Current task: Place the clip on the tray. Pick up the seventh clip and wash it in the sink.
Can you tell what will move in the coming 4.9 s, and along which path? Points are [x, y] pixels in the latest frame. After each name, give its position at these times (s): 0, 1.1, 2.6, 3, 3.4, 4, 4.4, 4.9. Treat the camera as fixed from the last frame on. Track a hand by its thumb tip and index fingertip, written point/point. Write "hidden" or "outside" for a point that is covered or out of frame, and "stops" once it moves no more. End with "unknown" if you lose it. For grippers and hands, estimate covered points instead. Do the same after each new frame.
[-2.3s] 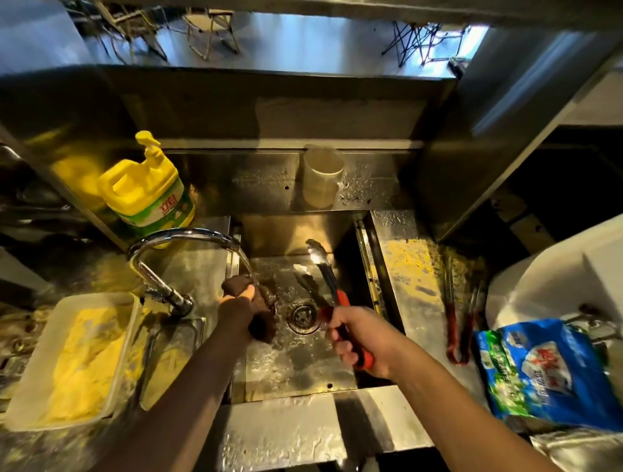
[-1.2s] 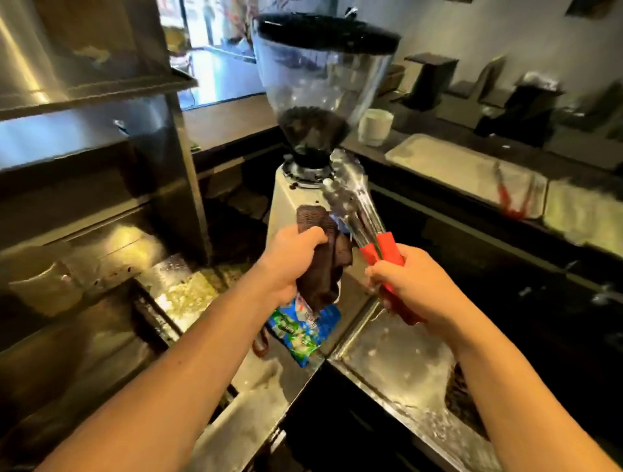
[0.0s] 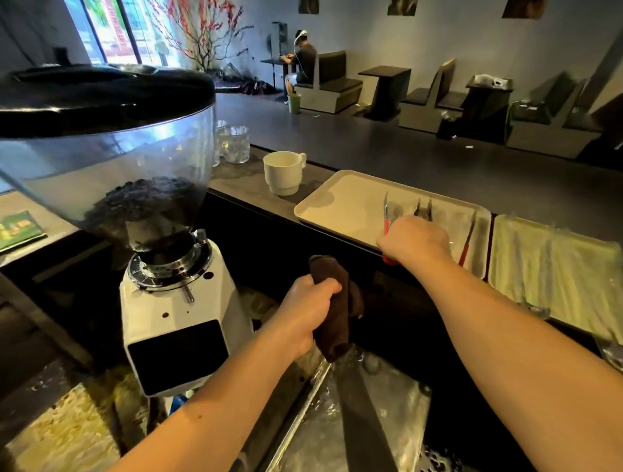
metal tongs with red handles: [399, 224] [360, 264] hidden hidden hidden hidden hidden hidden
metal tongs with red handles: [138, 460] [138, 460] outside outside outside outside outside outside
dark brown cloth: [335, 306] outside outside outside outside outside outside outside
left hand: [338, 283]/[346, 284] [210, 464]/[225, 460] outside outside outside outside outside outside
right hand: [389, 242]/[402, 240] [223, 424]/[234, 438] outside outside outside outside outside outside

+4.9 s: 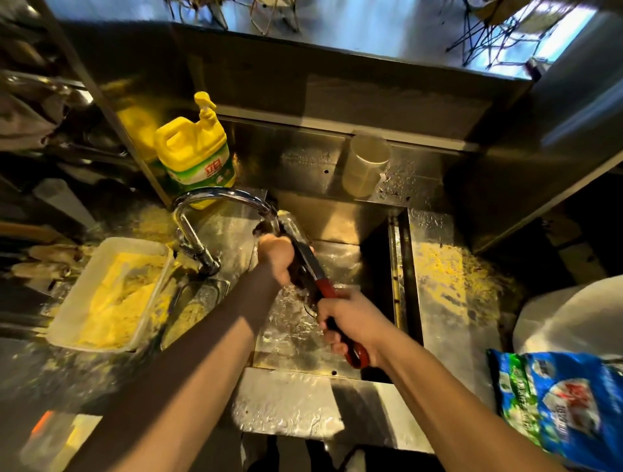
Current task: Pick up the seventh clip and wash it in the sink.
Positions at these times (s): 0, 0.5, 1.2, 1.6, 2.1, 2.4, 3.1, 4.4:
metal tongs with red handles: [322, 284] [315, 288] [333, 279] [324, 291] [320, 285] [328, 284] [329, 286] [614, 352]
dark brown cloth: [295, 263] [285, 261] [285, 259] [289, 262] [295, 260] [301, 261] [295, 262] [471, 334]
left hand: [294, 247]/[300, 240] [283, 246]/[292, 247] [270, 235]/[294, 236] [286, 250]/[296, 249] [294, 243]/[308, 241] [300, 245]/[308, 240] [296, 246]/[303, 240] [490, 321]/[491, 328]
right hand: [314, 318]/[317, 312] [314, 320]/[318, 322] [329, 319]/[326, 279] [322, 329]/[315, 306] [320, 314]/[322, 313] [318, 312]/[316, 308] [323, 313]/[321, 310] [582, 385]/[584, 320]

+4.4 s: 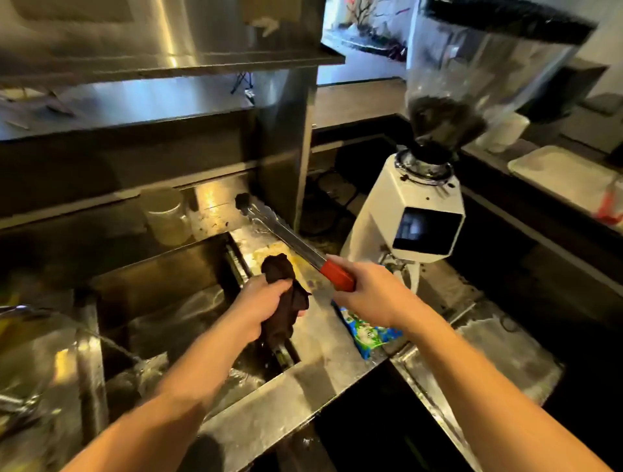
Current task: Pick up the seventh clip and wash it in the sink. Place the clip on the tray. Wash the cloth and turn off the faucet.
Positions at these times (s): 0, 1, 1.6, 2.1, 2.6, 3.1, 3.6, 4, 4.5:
metal tongs with red handles: [319, 261] outside [591, 173] [601, 163] hidden hidden hidden hidden hidden
dark brown cloth: [283, 300] [592, 249] [558, 214] [529, 245] [254, 351] [68, 393] [43, 348] [20, 336] outside
curved chrome faucet: [12, 311] [12, 311] [12, 311] [12, 311] [12, 311] [12, 311] outside outside outside
left hand: [290, 282]/[292, 287] [556, 238]/[557, 247] [534, 210]/[532, 212] [501, 247]/[501, 255] [262, 334]/[267, 328] [97, 381]/[101, 375] [47, 338]/[45, 340] [2, 364]/outside [86, 387]/[80, 389]
right hand: [331, 290]/[320, 250] outside/[619, 212] [554, 181]/[561, 187] [550, 204]/[561, 221] [292, 312]/[294, 321] [73, 328]/[69, 309] [4, 314]/outside outside [8, 308]/outside

